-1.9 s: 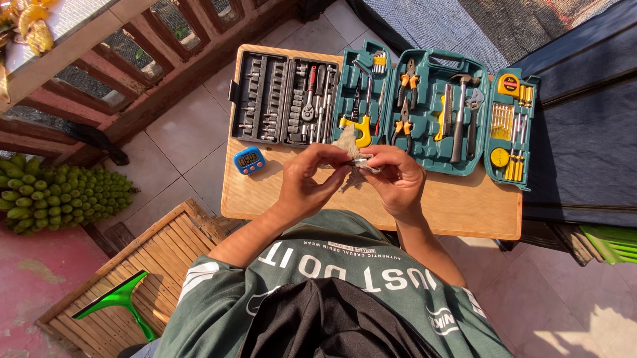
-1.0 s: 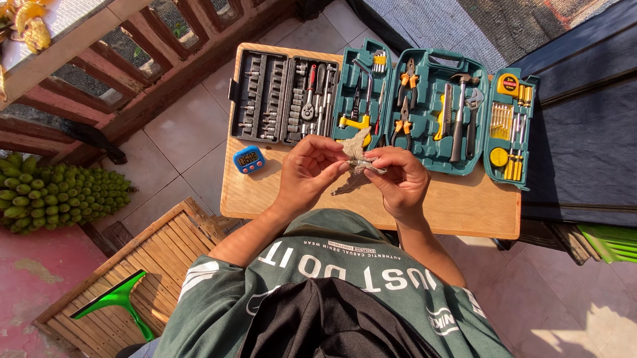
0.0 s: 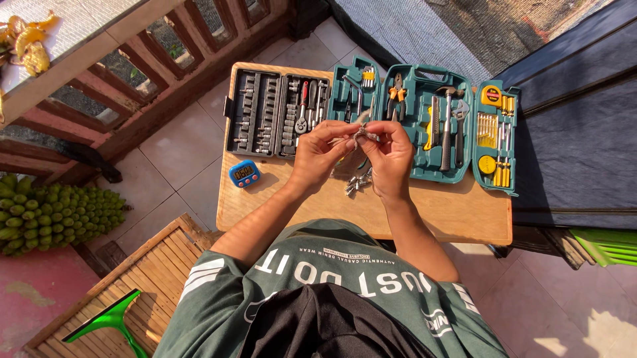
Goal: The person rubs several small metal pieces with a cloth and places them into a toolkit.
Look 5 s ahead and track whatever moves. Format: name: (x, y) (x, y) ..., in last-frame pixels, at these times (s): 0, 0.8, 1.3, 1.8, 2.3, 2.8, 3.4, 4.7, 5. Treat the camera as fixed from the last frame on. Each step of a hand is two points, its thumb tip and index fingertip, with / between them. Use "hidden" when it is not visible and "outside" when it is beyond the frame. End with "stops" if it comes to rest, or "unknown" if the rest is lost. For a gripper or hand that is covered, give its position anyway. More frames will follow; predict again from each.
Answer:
beige cloth rag: (360, 142) (359, 145) (361, 141) (361, 144) (360, 144) (360, 142) (360, 142) (360, 159) (360, 144)
small metal socket bit: (359, 132) (358, 126) (359, 126) (363, 125) (357, 126) (358, 127) (355, 128) (352, 131) (340, 120)
left hand: (353, 143)/(357, 127) (355, 136)/(349, 113) (353, 132)/(353, 124) (355, 136)/(354, 128) (355, 137)/(350, 122) (351, 133)/(348, 124) (349, 133)/(344, 118) (351, 137)/(350, 129) (342, 126)/(341, 119)
right hand: (360, 136)/(370, 129) (364, 129)/(373, 119) (365, 131)/(371, 125) (367, 131)/(374, 123) (366, 132)/(374, 125) (367, 132)/(376, 127) (369, 132)/(377, 128) (363, 139)/(370, 134) (374, 131)/(382, 125)

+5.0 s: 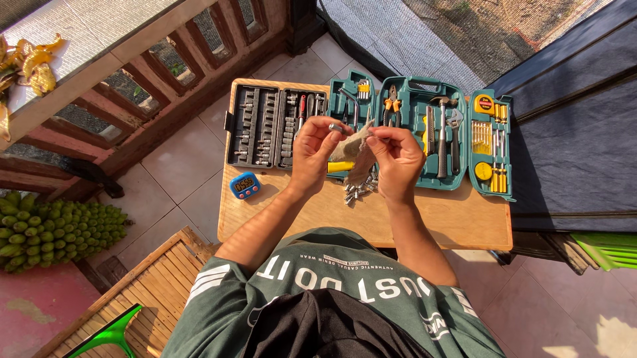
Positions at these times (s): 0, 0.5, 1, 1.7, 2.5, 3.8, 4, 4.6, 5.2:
beige cloth rag: (356, 151) (353, 165) (359, 157) (355, 154) (346, 163) (364, 147) (364, 147) (360, 146) (375, 143)
small metal socket bit: (336, 128) (349, 142) (357, 140) (353, 134) (340, 131) hidden hidden hidden hidden
left hand: (338, 134)/(337, 127) (352, 148)/(355, 137) (349, 147)/(354, 136) (351, 142)/(353, 125) (338, 136)/(339, 126) (259, 130)/(265, 127) (261, 129)/(266, 128) (269, 134)/(268, 137) (296, 135)/(303, 127)
right hand: (370, 138)/(378, 132) (358, 140)/(362, 132) (366, 134)/(370, 122) (358, 138)/(372, 119) (343, 142)/(348, 137) (370, 132)/(376, 127) (371, 132)/(378, 127) (367, 132)/(373, 127) (385, 128)/(392, 125)

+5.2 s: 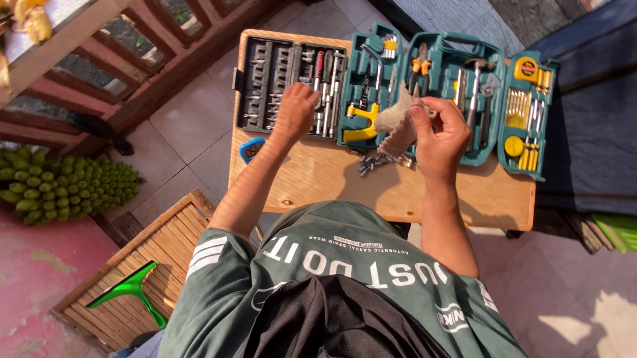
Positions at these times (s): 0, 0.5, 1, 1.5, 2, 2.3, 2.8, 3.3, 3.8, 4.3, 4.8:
beige cloth rag: (398, 122) (410, 127) (406, 126) (403, 128) (385, 119) (380, 129) (383, 146) (384, 142) (383, 146) (386, 142) (389, 147)
small metal socket bit: hidden hidden hidden hidden (381, 120) hidden hidden hidden hidden (379, 132) (382, 134)
left hand: (309, 105)/(317, 97) (353, 158)/(351, 155) (355, 162)/(354, 153) (354, 152)/(350, 147) (374, 122)/(377, 125) (374, 133)/(374, 134) (376, 135)/(372, 119) (377, 138)/(370, 125) (375, 135)/(370, 126) (371, 129)/(371, 127) (379, 139)/(378, 132)
right hand: (411, 106)/(420, 103) (423, 113)/(431, 109) (418, 113)/(424, 109) (416, 115)/(422, 111) (390, 117)/(391, 110) (383, 127)/(386, 119) (397, 119)/(407, 112) (387, 127)/(397, 114) (389, 126)/(396, 111) (392, 129)/(393, 112) (398, 124)/(399, 113)

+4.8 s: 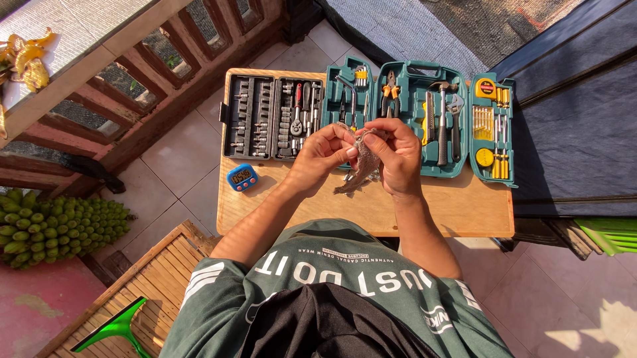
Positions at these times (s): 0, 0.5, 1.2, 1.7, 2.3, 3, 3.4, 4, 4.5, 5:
beige cloth rag: (364, 156) (364, 145) (355, 137) (357, 143) (362, 150) (361, 149) (360, 146) (359, 146) (360, 148) (359, 141)
left hand: (354, 150)/(352, 143) (349, 143)/(353, 141) (348, 145)/(346, 137) (345, 139)/(349, 135) (345, 142)/(353, 128) (345, 144)/(352, 127) (343, 143)/(345, 131) (342, 144)/(343, 133) (341, 146)/(342, 138) (343, 150)/(338, 130)
right hand: (370, 135)/(370, 125) (373, 133)/(381, 115) (356, 143)/(364, 120) (355, 143)/(357, 131) (369, 139)/(368, 130) (363, 141)/(364, 132) (362, 143)/(363, 133) (367, 144)/(367, 133) (368, 149)/(371, 138) (365, 151)/(369, 142)

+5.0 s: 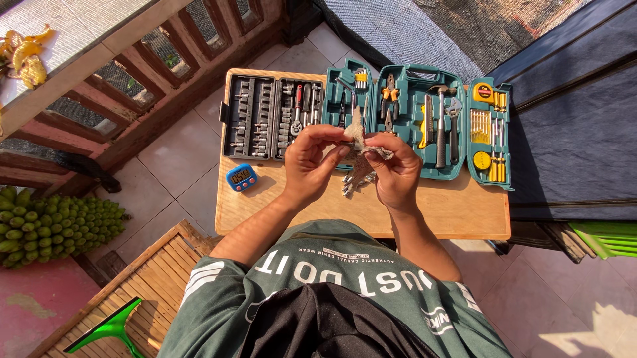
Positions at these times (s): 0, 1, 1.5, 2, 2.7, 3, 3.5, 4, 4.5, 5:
beige cloth rag: (360, 143) (360, 139) (360, 141) (367, 147) (343, 161) (350, 144) (339, 149) stops
small metal socket bit: (355, 147) (356, 147) (354, 145) (356, 146) (335, 150) (322, 135) (331, 147) (325, 146) (328, 146) hidden
left hand: (344, 151)/(340, 132) (345, 151)/(344, 141) (344, 147)/(343, 137) (350, 151)/(354, 136) (339, 159)/(340, 138) (322, 141)/(321, 126) (327, 151)/(325, 144) (319, 149)/(316, 144) (324, 156)/(318, 137) (326, 150)/(324, 141)
right hand: (366, 153)/(370, 144) (366, 155)/(372, 143) (360, 157)/(368, 148) (359, 151)/(365, 144) (345, 150)/(346, 143) (353, 137)/(358, 128) (334, 145)/(336, 137) (354, 140)/(359, 130) (336, 152)/(338, 141) (336, 148)/(340, 140)

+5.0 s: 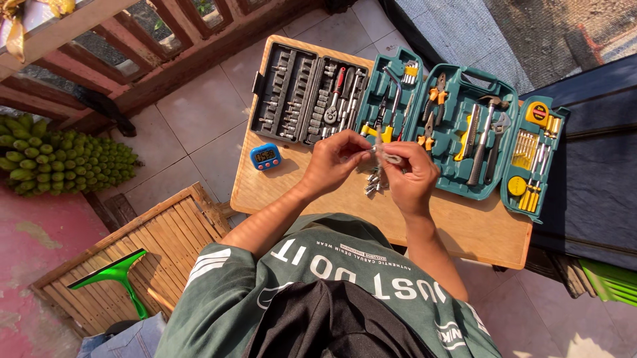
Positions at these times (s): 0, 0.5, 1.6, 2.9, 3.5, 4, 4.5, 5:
beige cloth rag: (384, 155) (416, 154) (414, 155) (454, 165) (450, 164) (421, 156) (418, 166) (425, 155)
left hand: (368, 154)/(368, 144) (306, 96)/(307, 92) (309, 102)/(311, 103) (366, 179)/(373, 177) (365, 179)/(370, 174) (396, 156)/(400, 150) (399, 154)/(398, 153) (404, 158)/(403, 153)
right hand: (380, 155)/(388, 149) (429, 149)/(441, 146) (423, 153)/(435, 147) (467, 162)/(482, 159) (464, 161)/(478, 158) (422, 155)/(431, 147) (423, 148)/(432, 143) (432, 155)/(441, 145)

